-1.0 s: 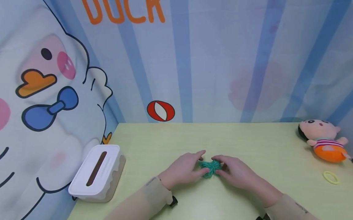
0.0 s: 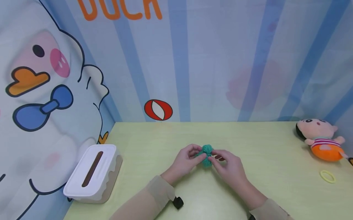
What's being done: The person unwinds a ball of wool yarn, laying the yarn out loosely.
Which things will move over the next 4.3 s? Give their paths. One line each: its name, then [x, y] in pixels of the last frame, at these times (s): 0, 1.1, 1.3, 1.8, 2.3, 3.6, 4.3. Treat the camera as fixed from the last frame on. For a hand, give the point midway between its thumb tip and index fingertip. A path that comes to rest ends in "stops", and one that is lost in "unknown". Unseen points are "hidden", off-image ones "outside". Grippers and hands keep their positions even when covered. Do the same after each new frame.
green wool yarn ball: [206, 155] [197, 157] [195, 155] [194, 159] [191, 156] stops
left hand: [203, 149] [200, 146] [201, 149] [199, 152] [198, 151] [195, 146] [195, 147]
right hand: [207, 152] [209, 155] [209, 155] [213, 154] [216, 153] [230, 149] [241, 148]

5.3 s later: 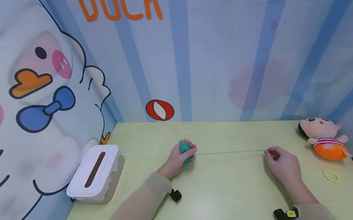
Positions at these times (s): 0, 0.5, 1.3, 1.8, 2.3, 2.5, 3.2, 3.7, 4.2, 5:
right hand: [259, 149] [258, 152] [198, 155] [214, 149] [236, 145] [243, 145] [259, 150] [256, 150] [204, 148] [216, 145]

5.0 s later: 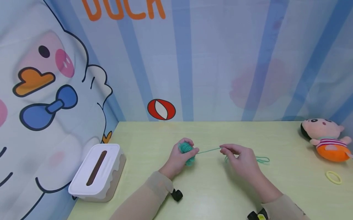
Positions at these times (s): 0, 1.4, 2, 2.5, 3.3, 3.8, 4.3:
right hand: [217, 145] [259, 150] [253, 148] [203, 147] [222, 145] [242, 143] [257, 146]

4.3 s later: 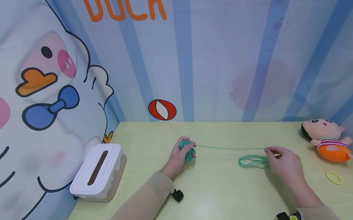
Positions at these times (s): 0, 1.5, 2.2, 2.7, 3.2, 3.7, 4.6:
left hand: [191, 140] [198, 143] [195, 143] [194, 141] stops
right hand: [258, 146] [200, 146] [211, 147] [231, 144] [249, 143] [259, 148] [245, 145]

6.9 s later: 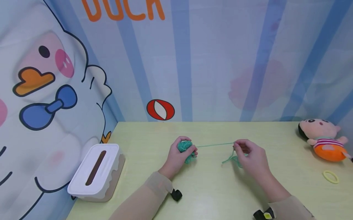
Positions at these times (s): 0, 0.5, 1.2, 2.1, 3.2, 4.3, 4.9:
right hand: [229, 143] [245, 143] [260, 149] [214, 144] [212, 144] [252, 144] [259, 151]

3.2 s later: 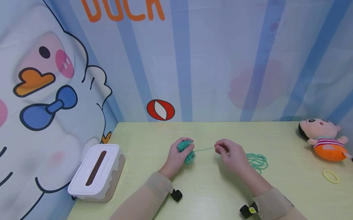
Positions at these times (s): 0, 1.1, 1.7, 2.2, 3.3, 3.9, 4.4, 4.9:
right hand: [212, 144] [252, 144] [259, 151] [244, 147] [208, 143] [239, 140] [256, 144] [258, 152]

